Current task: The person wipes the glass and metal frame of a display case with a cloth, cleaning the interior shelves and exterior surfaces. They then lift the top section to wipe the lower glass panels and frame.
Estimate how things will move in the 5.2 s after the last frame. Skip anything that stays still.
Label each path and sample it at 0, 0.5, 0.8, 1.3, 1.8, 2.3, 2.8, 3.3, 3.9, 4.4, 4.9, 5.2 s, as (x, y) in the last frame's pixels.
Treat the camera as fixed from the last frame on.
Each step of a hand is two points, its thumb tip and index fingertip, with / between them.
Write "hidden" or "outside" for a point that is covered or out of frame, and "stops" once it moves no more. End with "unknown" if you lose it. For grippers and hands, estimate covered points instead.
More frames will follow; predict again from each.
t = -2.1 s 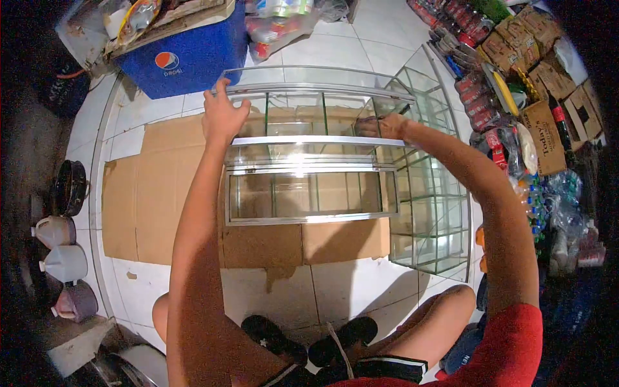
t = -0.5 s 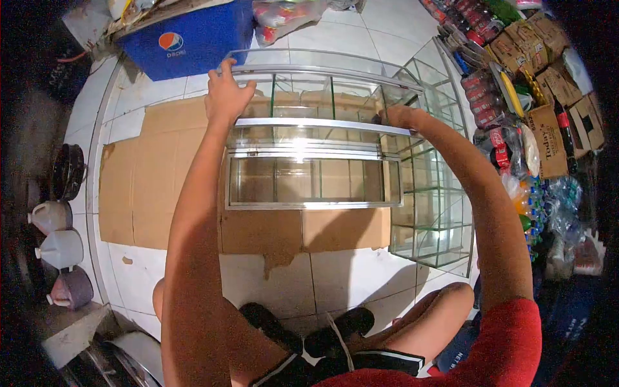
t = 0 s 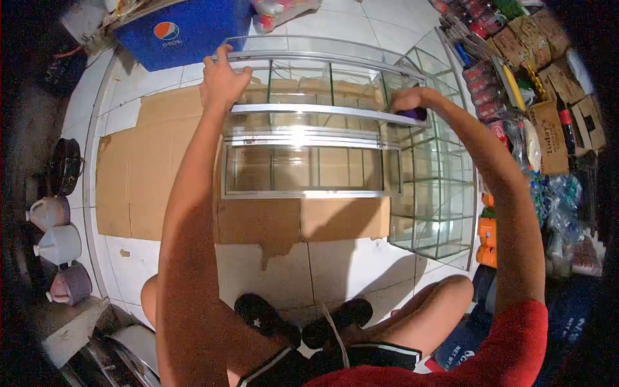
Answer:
purple and black cloth: (410, 113) (405, 158) (381, 169) (228, 162) (336, 189) (270, 147) (272, 189) (374, 209) (379, 250) (376, 227) (401, 137) (254, 131)
metal-framed hinged glass lid: (310, 169) (310, 169) (310, 169) (310, 169) (310, 169) (310, 169) (310, 169) (310, 169) (319, 168) (334, 145) (323, 125) (325, 122)
left hand: (249, 70)/(229, 49) (249, 68)/(229, 47) (250, 68)/(229, 47) (249, 67)/(228, 48) (247, 67)/(227, 49) (249, 64)/(227, 48) (247, 62)/(224, 48) (271, 154)/(279, 133) (259, 206)/(268, 183) (249, 151)/(250, 133) (248, 114)/(233, 86) (249, 114)/(237, 89)
right hand: (388, 116)/(396, 117) (418, 130)/(418, 147) (397, 157)/(400, 158) (214, 180)/(213, 162) (355, 195)/(352, 177) (258, 161)/(277, 142) (288, 195)/(278, 185) (392, 218)/(381, 203) (402, 242)/(386, 236) (401, 220)/(380, 212) (422, 132)/(411, 128) (243, 134)/(256, 132)

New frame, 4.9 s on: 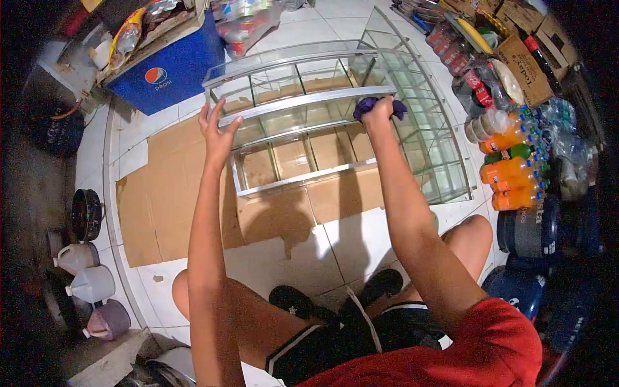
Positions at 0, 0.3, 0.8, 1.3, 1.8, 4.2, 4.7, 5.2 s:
purple and black cloth: (375, 107) (250, 133) (355, 117) (289, 112) (223, 145) (224, 159) (328, 103) (324, 106)
metal-framed hinged glass lid: (305, 115) (306, 113) (305, 115) (309, 114) (308, 112) (316, 151) (309, 156) (307, 157)
left hand: (241, 117)/(224, 100) (242, 118)/(228, 102) (240, 118)/(234, 112) (241, 117)/(239, 109) (243, 116)/(236, 112) (239, 183)/(240, 185) (242, 180)/(237, 181) (245, 179)/(237, 180)
right hand: (390, 96)/(382, 97) (241, 137)/(252, 134) (370, 103)/(356, 109) (292, 112)/(300, 114) (230, 139)/(223, 134) (240, 155)/(228, 149) (315, 94)/(314, 95) (318, 105)/(318, 107)

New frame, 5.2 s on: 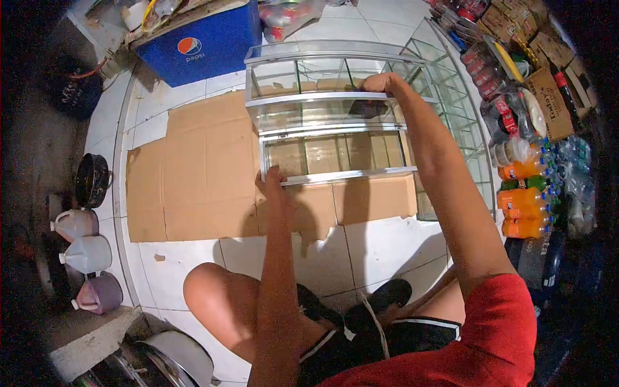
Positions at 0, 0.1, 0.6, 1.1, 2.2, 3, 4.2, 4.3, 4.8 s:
purple and black cloth: (368, 106) (368, 99) (406, 46) (403, 98) (413, 86) (392, 90) (399, 91) stops
right hand: (362, 104)/(362, 107) (365, 95)/(363, 98) (407, 33)/(395, 36) (404, 102)/(401, 101) (417, 87)/(410, 89) (391, 88)/(392, 91) (396, 92)/(399, 89) (392, 93)/(395, 91) (398, 83)/(398, 83)

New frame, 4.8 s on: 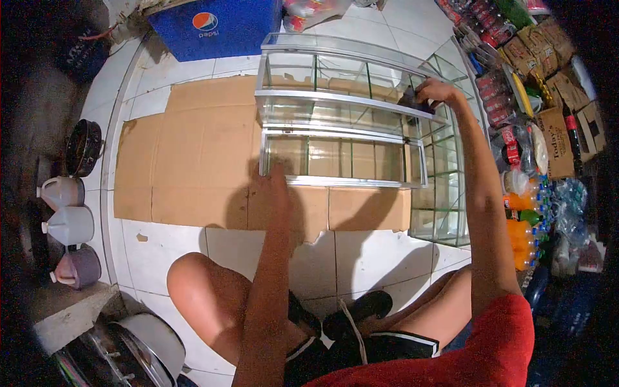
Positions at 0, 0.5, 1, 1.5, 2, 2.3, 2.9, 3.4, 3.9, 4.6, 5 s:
purple and black cloth: (415, 103) (329, 85) (338, 109) (341, 80) (287, 102) (284, 102) (439, 126) (390, 143) (297, 167) (296, 208) (401, 212)
metal-framed hinged glass lid: (345, 159) (344, 159) (341, 158) (343, 158) (335, 160) (330, 161) (341, 160) (348, 163) (349, 159) (352, 163) (360, 157)
left hand: (277, 165)/(263, 163) (284, 172)/(267, 164) (280, 164)/(262, 162) (279, 165)/(263, 164) (277, 165)/(258, 164) (276, 164)/(255, 166) (278, 170)/(263, 166) (281, 173)/(267, 163) (255, 164)/(272, 156) (266, 164)/(267, 163) (261, 147)/(264, 145)
right hand: (416, 98)/(415, 98) (330, 87)/(333, 85) (325, 115)/(322, 111) (346, 84)/(332, 86) (282, 100)/(279, 99) (277, 99)/(275, 103) (454, 138)/(451, 121) (383, 152)/(379, 139) (304, 192)/(294, 178) (303, 225)/(298, 212) (414, 216)/(411, 208)

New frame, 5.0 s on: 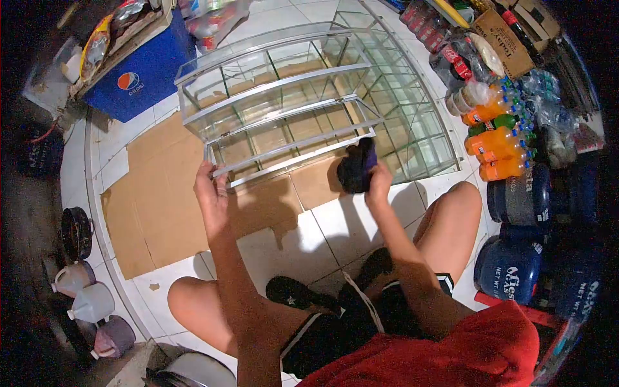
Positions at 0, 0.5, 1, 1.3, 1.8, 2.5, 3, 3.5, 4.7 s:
purple and black cloth: (356, 166) (349, 86) (336, 101) (288, 119) (214, 146) (218, 179) (299, 157) (351, 104) (326, 80)
metal-framed hinged glass lid: (293, 134) (280, 105) (275, 114) (274, 115) (266, 117) (267, 113) (267, 109) (275, 104) (290, 95)
left hand: (205, 164)/(208, 161) (192, 133)/(194, 131) (194, 138)/(187, 134) (193, 137)/(189, 134) (193, 133)/(189, 132) (190, 131)/(187, 128) (191, 132)/(181, 119) (201, 129)/(193, 105) (231, 117)/(219, 106)
right hand: (370, 165)/(365, 158) (360, 81)/(359, 71) (323, 103)/(341, 95) (272, 121)/(294, 112) (219, 160)/(214, 151) (224, 195)/(218, 192) (307, 175)/(300, 167) (362, 111)/(361, 102) (348, 92)/(338, 86)

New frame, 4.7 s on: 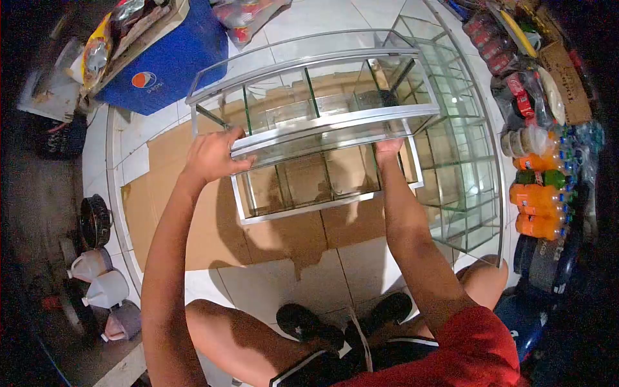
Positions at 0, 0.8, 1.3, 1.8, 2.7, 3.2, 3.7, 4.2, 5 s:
purple and black cloth: (377, 101) (375, 100) (376, 100) (376, 100) (389, 147) (375, 101) (381, 103) (389, 148) (376, 101)

